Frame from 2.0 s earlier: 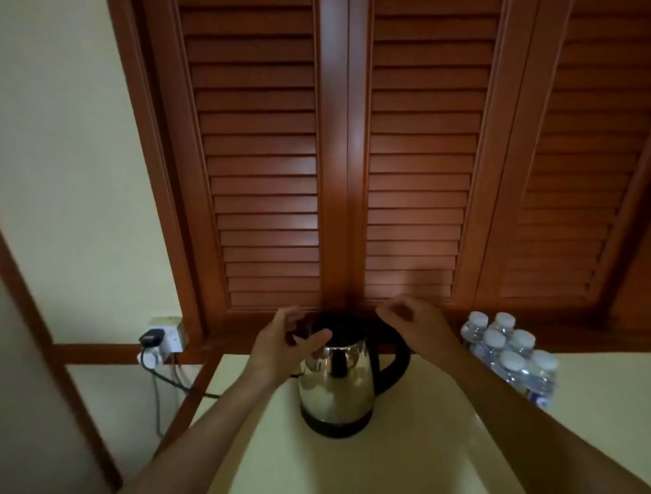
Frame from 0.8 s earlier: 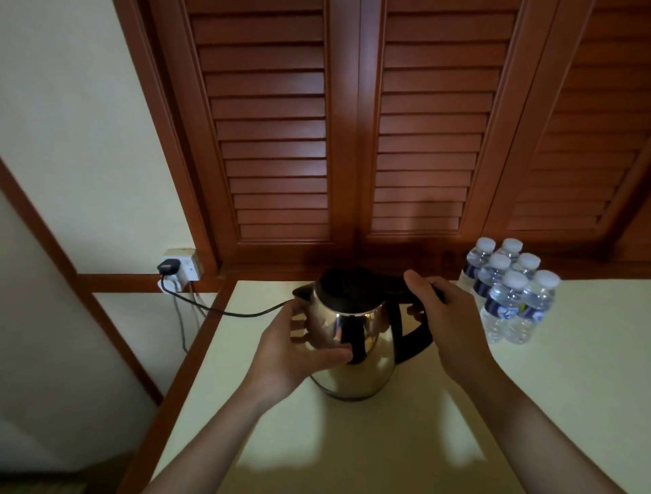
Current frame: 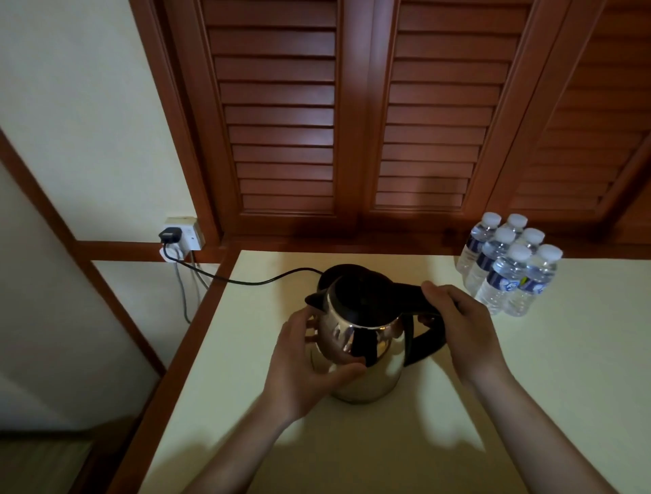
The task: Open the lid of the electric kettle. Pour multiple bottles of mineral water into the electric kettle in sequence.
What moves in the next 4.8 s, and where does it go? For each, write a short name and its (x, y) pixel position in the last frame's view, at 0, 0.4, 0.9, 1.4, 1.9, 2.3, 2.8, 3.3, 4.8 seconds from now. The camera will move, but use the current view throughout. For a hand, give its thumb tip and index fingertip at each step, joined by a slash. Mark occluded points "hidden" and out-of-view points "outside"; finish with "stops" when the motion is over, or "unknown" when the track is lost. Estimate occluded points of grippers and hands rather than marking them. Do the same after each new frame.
small water bottle with blue label: (501, 280) (501, 280) (501, 280) (501, 280) (501, 280) (501, 280) (501, 280) (509, 281) (334, 411)
white bottle cap: (519, 252) (519, 252) (519, 252) (519, 252) (519, 252) (519, 252) (519, 252) (518, 251) (338, 376)
left hand: (365, 368)/(329, 308) (359, 381)/(320, 309) (358, 382)/(319, 310) (356, 387)/(319, 315) (357, 387)/(323, 316) (356, 382)/(317, 342) (512, 374)/(501, 358) (526, 296)/(493, 276) (351, 451)/(326, 422)
right hand: (425, 283)/(417, 302) (422, 288)/(419, 289) (347, 289)/(387, 294) (389, 261)/(398, 286) (454, 277)/(424, 285) (452, 283)/(430, 286) (568, 306)/(567, 301) (537, 261)/(526, 249) (337, 401)/(325, 384)

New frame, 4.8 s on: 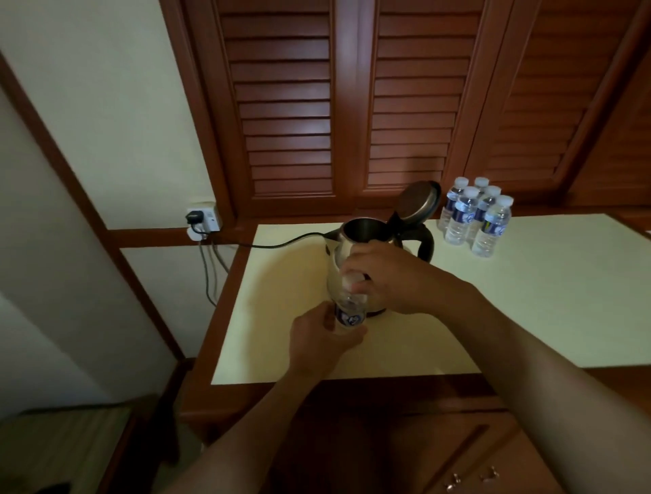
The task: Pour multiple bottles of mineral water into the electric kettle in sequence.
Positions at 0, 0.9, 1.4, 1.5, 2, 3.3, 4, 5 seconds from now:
small water bottle with blue label: (351, 309) (337, 304) (333, 303) (331, 300) (310, 245) (311, 220) (313, 219) (318, 216)
white bottle cap: (353, 279) (385, 282) (403, 315) stops
left hand: (366, 328)/(345, 320) (353, 323)/(327, 295) (351, 321)/(329, 300) (349, 319)/(329, 301) (326, 268)/(310, 250) (299, 237)/(292, 204) (302, 232)/(297, 201) (305, 227)/(303, 196)
right hand: (355, 287)/(345, 280) (378, 287)/(380, 277) (400, 321)/(404, 308) (399, 322)/(404, 306) (400, 319)/(403, 308) stops

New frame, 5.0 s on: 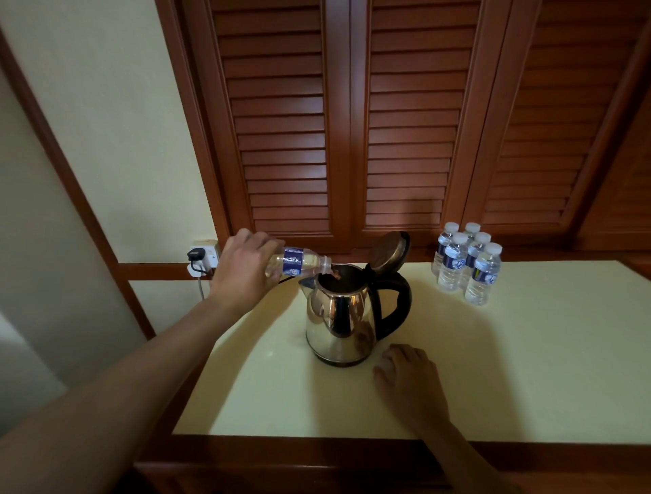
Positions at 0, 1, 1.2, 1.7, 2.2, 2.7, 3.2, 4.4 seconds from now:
small water bottle with blue label: (294, 263) (305, 251) (310, 253) (317, 257) (289, 283) (293, 343) (301, 346) (292, 356)
white bottle cap: (386, 367) (386, 367) (386, 367) (386, 366) (383, 367) (381, 368) (335, 330) (282, 327)
left hand: (278, 274)/(278, 244) (282, 258)/(294, 227) (288, 256)/(300, 226) (296, 243)/(315, 225) (297, 302)/(276, 279) (312, 363)/(299, 346) (319, 371)/(305, 352) (321, 376)/(305, 365)
right hand: (379, 370)/(383, 361) (378, 372)/(384, 361) (378, 372)/(384, 362) (380, 371)/(384, 362) (380, 371)/(384, 364) (378, 372)/(384, 364) (340, 335)/(346, 320) (282, 325)/(312, 321)

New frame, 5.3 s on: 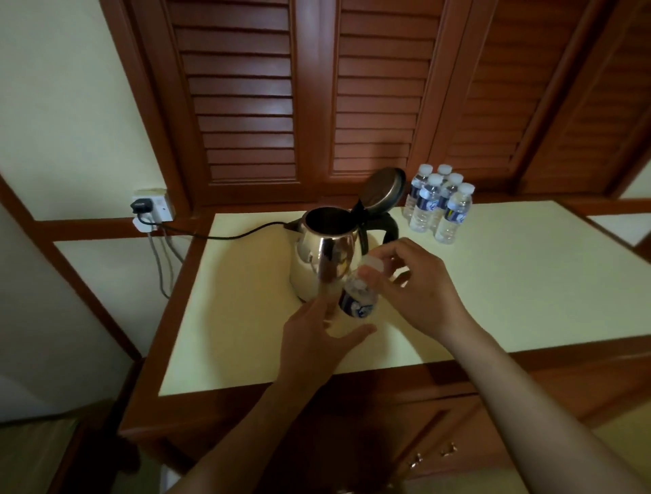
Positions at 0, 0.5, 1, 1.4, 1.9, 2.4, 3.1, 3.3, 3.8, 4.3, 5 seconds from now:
small water bottle with blue label: (357, 296) (504, 243) (530, 215) (508, 195) (498, 189) stops
small water bottle with blue label: (455, 213) (455, 213) (455, 213) (455, 213) (455, 213) (455, 213) (461, 217) (463, 232) (430, 279) (340, 308) (317, 301)
white bottle cap: (371, 266) (524, 209) (545, 194) (520, 172) (510, 166) stops
white bottle cap: (466, 188) (466, 188) (466, 188) (466, 188) (466, 188) (466, 188) (470, 193) (472, 205) (447, 249) (347, 277) (320, 269)
left hand: (372, 329)/(340, 311) (525, 266)/(500, 246) (532, 265)/(487, 240) (530, 266)/(488, 239) (530, 265)/(490, 237) (514, 248)/(493, 242) (486, 259)/(444, 242) (497, 255)/(452, 240) (452, 299)/(428, 280) (357, 333)/(333, 311) (332, 327)/(314, 315)
right hand: (361, 272)/(369, 261) (499, 258)/(505, 242) (526, 230)/(532, 220) (505, 208)/(509, 203) (497, 200)/(499, 198) (497, 217)/(499, 211) (469, 198)/(473, 190) (473, 212)/(474, 200) (446, 253)/(462, 245) (325, 281)/(362, 275) (307, 276)/(317, 268)

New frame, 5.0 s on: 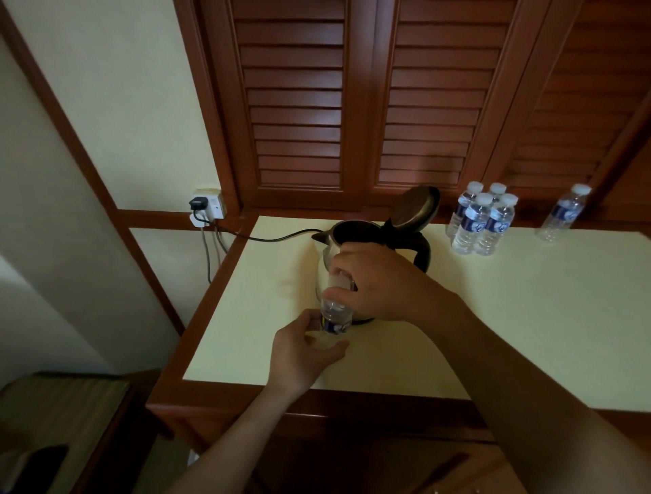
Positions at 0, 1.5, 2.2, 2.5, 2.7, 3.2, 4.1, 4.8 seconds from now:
small water bottle with blue label: (337, 314) (298, 258) (300, 222) (302, 223) (302, 221) (303, 222) (307, 218) (309, 212)
white bottle cap: (339, 283) (401, 330) stops
left hand: (347, 342)/(331, 328) (313, 287)/(295, 267) (289, 244)/(282, 210) (289, 242)/(284, 209) (287, 239)/(284, 206) (287, 239)/(285, 207) (288, 231)/(288, 197) (285, 221)/(290, 188)
right hand: (323, 289)/(336, 282) (394, 333)/(404, 321) stops

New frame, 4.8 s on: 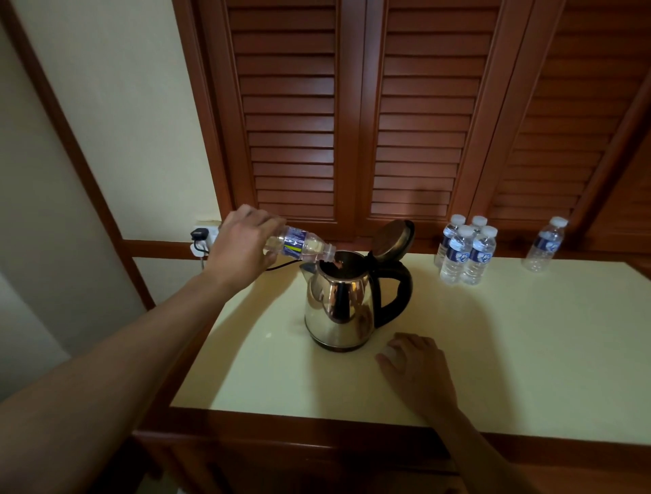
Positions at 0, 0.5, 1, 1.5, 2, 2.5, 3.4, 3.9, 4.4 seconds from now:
small water bottle with blue label: (298, 243) (305, 239) (317, 240) (307, 240) (307, 321) (314, 337) (319, 343) (318, 345) (318, 348)
white bottle cap: (391, 355) (390, 355) (390, 355) (390, 355) (391, 354) (389, 353) (320, 314) (318, 316) (321, 325)
left hand: (274, 252)/(279, 221) (275, 241)/(290, 211) (291, 231)/(312, 206) (287, 252)/(284, 223) (318, 348)/(303, 326) (325, 367)/(310, 344) (328, 373)/(313, 359) (332, 376)/(315, 357) (331, 381)/(306, 370)
right hand: (382, 358)/(390, 349) (381, 358)/(389, 349) (382, 358)/(390, 350) (383, 358)/(391, 351) (382, 358)/(390, 348) (381, 356)/(391, 352) (324, 321)/(305, 308) (299, 314)/(329, 320) (304, 325)/(330, 323)

